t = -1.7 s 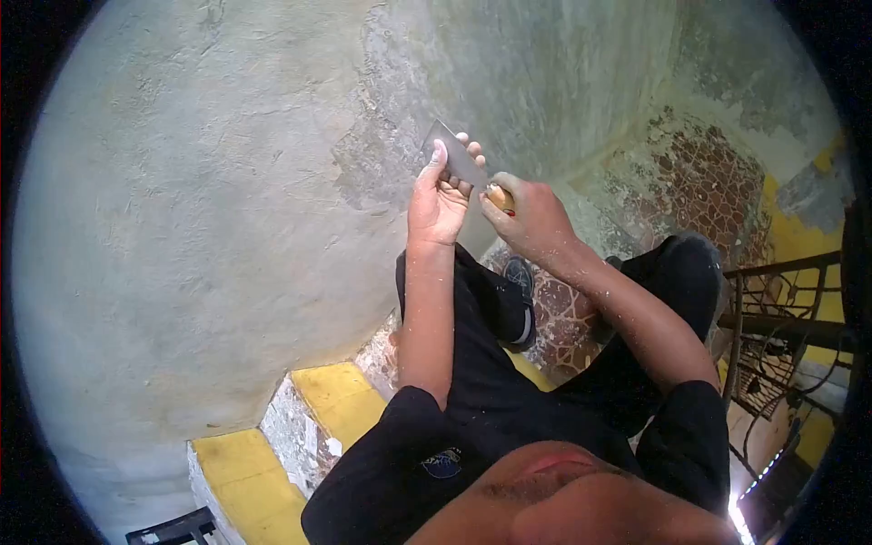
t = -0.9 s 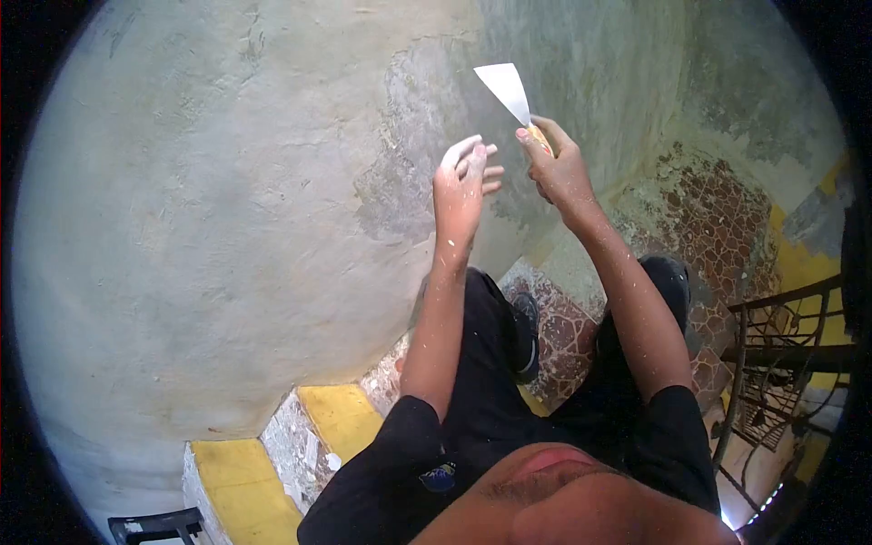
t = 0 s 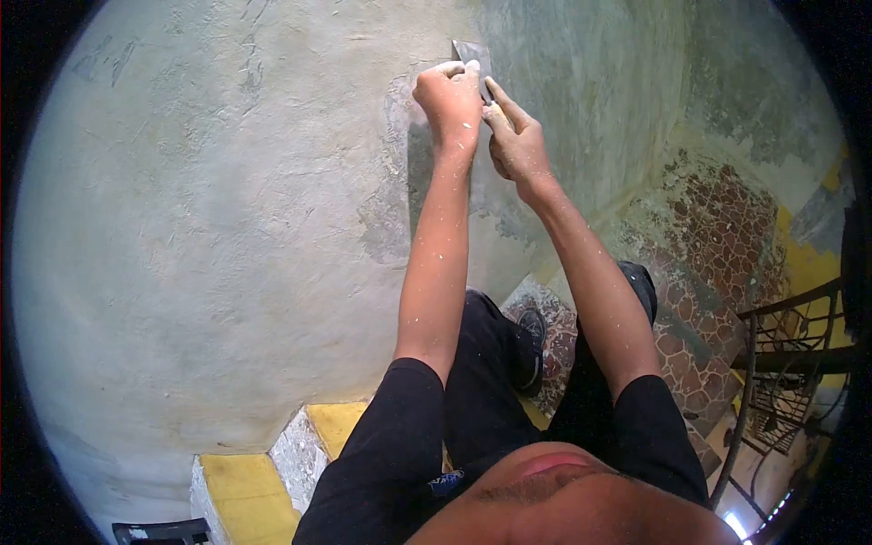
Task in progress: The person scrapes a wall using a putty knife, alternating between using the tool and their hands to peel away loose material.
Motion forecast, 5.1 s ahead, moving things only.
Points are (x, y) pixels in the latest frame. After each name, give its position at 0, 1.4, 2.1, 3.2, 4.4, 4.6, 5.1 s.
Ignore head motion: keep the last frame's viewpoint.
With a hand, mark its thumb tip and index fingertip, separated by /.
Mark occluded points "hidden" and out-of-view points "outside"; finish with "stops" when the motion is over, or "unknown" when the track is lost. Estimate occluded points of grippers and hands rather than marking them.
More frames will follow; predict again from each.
putty knife with yellow handle: (484, 90) (442, 185) (403, 176) (423, 202) (421, 194) (404, 184) (370, 129)
left hand: (469, 70)/(465, 85) (430, 215)/(461, 208) (495, 261)/(482, 263) (501, 265)/(489, 267) stops
right hand: (484, 115)/(487, 89) (465, 223)/(443, 172) (427, 196)/(389, 159) (441, 229)/(412, 186) (447, 222)/(409, 183) (428, 212)/(391, 165) (379, 164)/(372, 111)

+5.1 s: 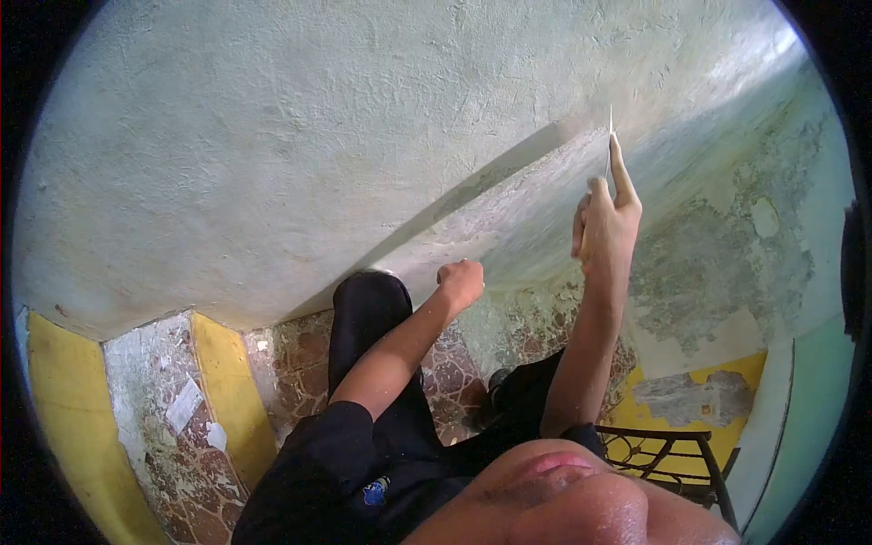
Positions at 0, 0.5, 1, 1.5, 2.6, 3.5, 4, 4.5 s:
putty knife with yellow handle: (609, 153) (576, 171) (533, 258) (503, 249) (450, 286) (437, 275) (445, 272) (443, 273)
left hand: (478, 285)/(470, 279) (479, 287)/(471, 283) (512, 255)/(505, 259) (499, 226)/(497, 229) (436, 257)/(433, 258) (431, 247)/(431, 258) (434, 244)/(442, 249) (434, 243)/(439, 247)
right hand: (597, 179)/(614, 142) (563, 206)/(580, 170) (531, 280)/(561, 246) (489, 292)/(492, 271) (440, 308)/(448, 323) (416, 297)/(425, 314) (436, 290)/(445, 302) (433, 291)/(437, 300)

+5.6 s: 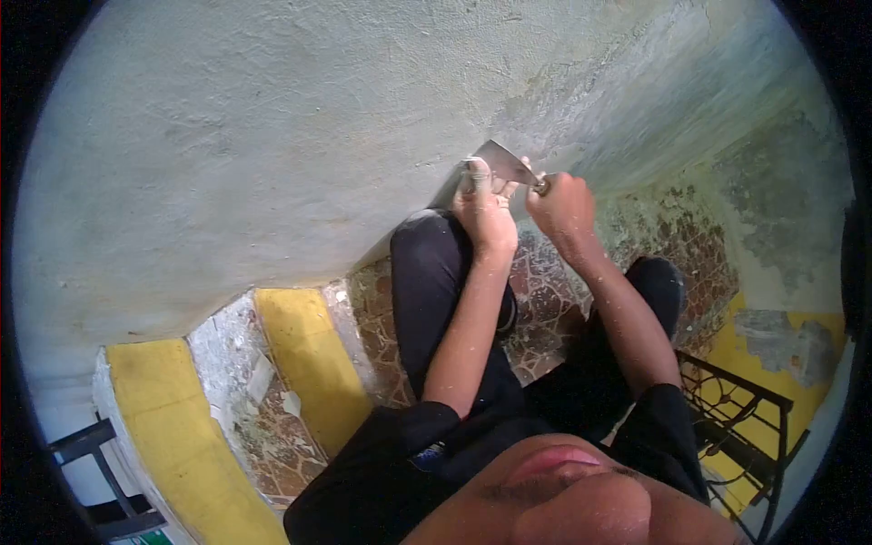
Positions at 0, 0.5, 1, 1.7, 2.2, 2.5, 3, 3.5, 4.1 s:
putty knife with yellow handle: (516, 170) (534, 181) (528, 195) (496, 173) (547, 185) (550, 209) (535, 209) (538, 207) (551, 193)
left hand: (474, 160)/(486, 163) (500, 161)/(512, 167) (505, 178)/(502, 180) (473, 157)/(478, 168) (535, 172)/(537, 183) (546, 190)/(541, 192) (538, 187)/(532, 190) (539, 185)/(534, 194) (559, 186)/(553, 180)
right hand: (532, 192)/(545, 199) (551, 199)/(561, 204) (541, 223)/(550, 225) (495, 202)/(502, 212) (553, 212)/(559, 221) (546, 239)/(548, 229) (520, 234)/(539, 192) (526, 233)/(541, 194) (528, 221)/(551, 187)

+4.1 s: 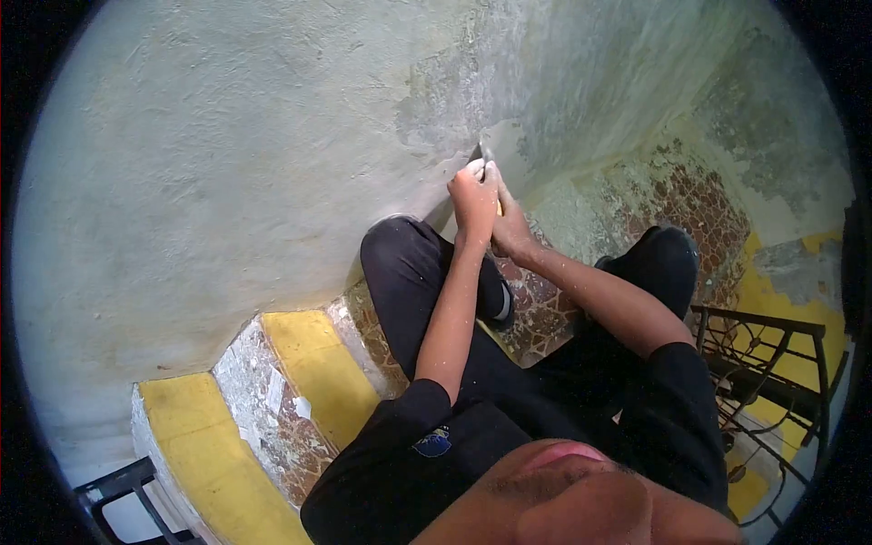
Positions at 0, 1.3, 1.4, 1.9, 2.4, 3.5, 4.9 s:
putty knife with yellow handle: (490, 172) (474, 180) (474, 180) (474, 180) (478, 175) (499, 161) (493, 160)
left hand: (493, 162)/(490, 160) (476, 174)/(471, 179) (475, 174)/(471, 180) (475, 173)/(471, 182) (481, 173)/(472, 170) (502, 162)/(495, 163) (497, 157)/(492, 162)
right hand: (474, 202)/(494, 167) (462, 217)/(481, 174) (463, 216)/(480, 173) (462, 216)/(481, 174) (466, 209)/(487, 170) (479, 192)/(497, 169) (469, 191)/(505, 154)

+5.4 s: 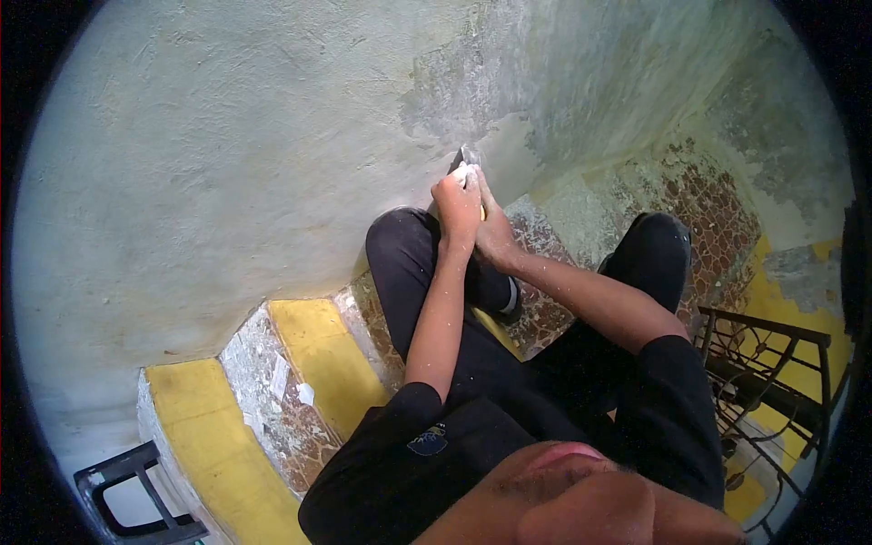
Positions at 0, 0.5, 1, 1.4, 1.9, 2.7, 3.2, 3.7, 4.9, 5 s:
putty knife with yellow handle: (471, 168) (474, 169) (474, 174) (480, 177) (483, 174) (480, 175) (477, 170) (498, 159) (473, 164) (476, 161)
left hand: (474, 168)/(471, 173) (475, 166)/(471, 174) (473, 172)/(475, 172) (475, 175)/(481, 167) (487, 173)/(494, 169) (472, 163)/(470, 167) (480, 168)/(477, 170) (501, 166)/(497, 166) (476, 171)/(469, 174) (479, 169)/(473, 173)
right hand: (453, 208)/(482, 167) (458, 207)/(483, 167) (468, 208)/(484, 166) (490, 212)/(488, 169) (528, 197)/(501, 168) (479, 199)/(490, 155) (470, 201)/(486, 166) (480, 186)/(509, 152) (452, 200)/(484, 165) (453, 197)/(485, 163)

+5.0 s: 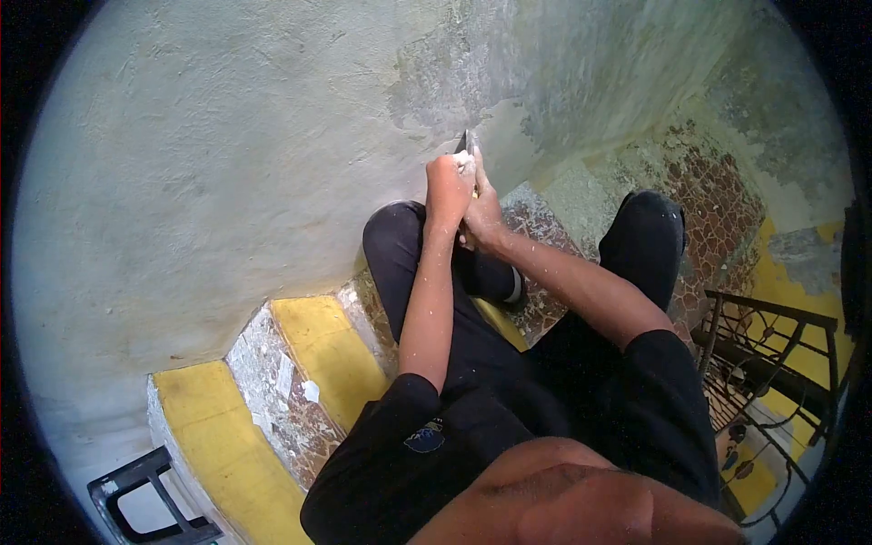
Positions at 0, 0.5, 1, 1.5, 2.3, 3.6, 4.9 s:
putty knife with yellow handle: (470, 150) (490, 143) (498, 135) (462, 150) hidden (502, 129) (459, 162)
left hand: (473, 158)/(468, 162) (491, 145)/(489, 146) (504, 141)/(499, 147) (468, 159)/(463, 165) (510, 120)/(503, 125) (504, 131)/(497, 137) (457, 163)/(457, 169)
right hand: (448, 188)/(480, 152) (465, 167)/(497, 138) (491, 151)/(483, 157) (450, 177)/(471, 161) (511, 126)/(477, 134) (491, 140)/(487, 137) (454, 193)/(473, 149)

